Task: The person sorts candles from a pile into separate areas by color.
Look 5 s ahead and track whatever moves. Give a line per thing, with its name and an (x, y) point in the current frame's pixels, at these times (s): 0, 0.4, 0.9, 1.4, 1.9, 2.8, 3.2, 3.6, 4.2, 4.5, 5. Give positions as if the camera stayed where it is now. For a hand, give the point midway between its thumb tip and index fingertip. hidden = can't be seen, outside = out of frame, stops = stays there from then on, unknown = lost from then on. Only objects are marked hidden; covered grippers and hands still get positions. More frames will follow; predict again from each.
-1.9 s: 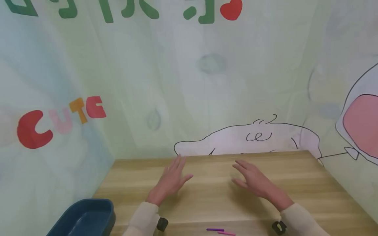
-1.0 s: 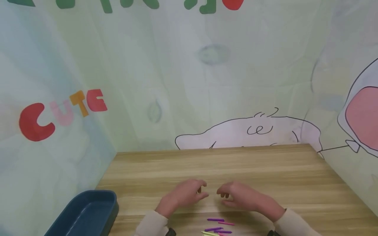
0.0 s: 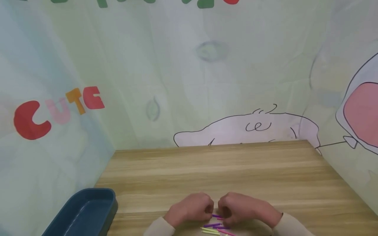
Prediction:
pink candle: (223, 219) hidden hidden hidden hidden (217, 177) stops
purple candle: (215, 216) (213, 216) (208, 214) (204, 213) (203, 212) (204, 211) (203, 211) (203, 210) (202, 209) (203, 210) (204, 212)
left hand: (202, 214) (199, 215) (196, 214) (192, 213) stops
right hand: (216, 218) (217, 215) (215, 207) (209, 185) (208, 177) (208, 176) (209, 177) (212, 187) (211, 207) (211, 221) (211, 227)

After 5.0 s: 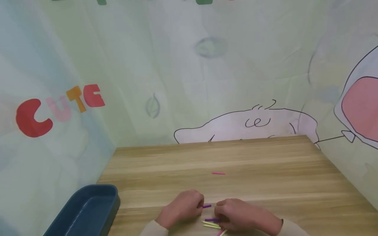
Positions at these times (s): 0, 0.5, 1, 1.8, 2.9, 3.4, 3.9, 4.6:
pink candle: hidden hidden hidden hidden (222, 180) (217, 172) stops
purple candle: (205, 206) (205, 206) (205, 206) (204, 206) (196, 201) (196, 202) (199, 209) (200, 209)
left hand: (192, 207) (191, 207) (191, 207) (191, 207) (185, 203) (185, 204) (187, 210) (188, 211)
right hand: (212, 221) (211, 222) (213, 222) (212, 218) (210, 178) (209, 174) stops

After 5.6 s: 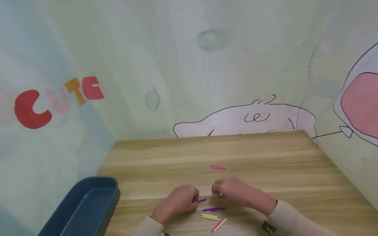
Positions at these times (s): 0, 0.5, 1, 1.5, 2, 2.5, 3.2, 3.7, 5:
purple candle: (201, 201) (201, 201) (200, 198) (189, 194) (174, 191) (166, 189) (167, 188) hidden (167, 189)
left hand: (189, 202) (190, 201) (189, 200) (178, 197) (163, 194) (156, 192) (160, 189) (178, 188) (199, 208)
right hand: (209, 194) (208, 211) (214, 224) (214, 222) (212, 221) (213, 221) (212, 219) (213, 219) (212, 216)

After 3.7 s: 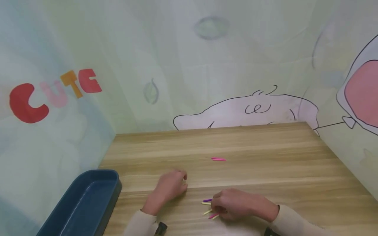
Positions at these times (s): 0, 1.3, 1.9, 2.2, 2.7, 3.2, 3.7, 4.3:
pink candle: (215, 214) (217, 211) (217, 209) (217, 209) (217, 207) (221, 181) (223, 169) (224, 162)
left hand: (179, 181) (199, 201) stops
right hand: (213, 211) (212, 208) (212, 206) (212, 206) (211, 204) (215, 181) (216, 169) (218, 163)

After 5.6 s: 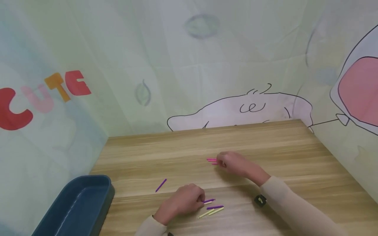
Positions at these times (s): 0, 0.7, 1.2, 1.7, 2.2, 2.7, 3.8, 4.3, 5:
purple candle: (207, 201) (207, 200) (207, 201) (206, 199) (203, 197) (195, 194) (170, 188) (164, 186) hidden
left hand: (196, 203) (196, 202) (196, 202) (194, 200) (192, 198) (183, 195) (156, 191) (151, 188) (161, 187)
right hand: (213, 166) (212, 179) (208, 202) (209, 206) (209, 205) (211, 203) stops

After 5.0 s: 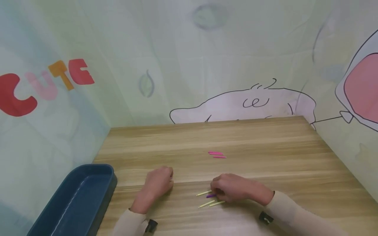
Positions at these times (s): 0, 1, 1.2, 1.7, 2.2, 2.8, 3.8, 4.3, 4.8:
purple candle: (213, 195) (213, 195) (213, 195) (213, 195) (213, 195) (215, 196) (196, 183) (178, 179) (170, 180)
left hand: (163, 179) (194, 190) (193, 190) (193, 190) (198, 190) (204, 195) (182, 185) (166, 183) (158, 184)

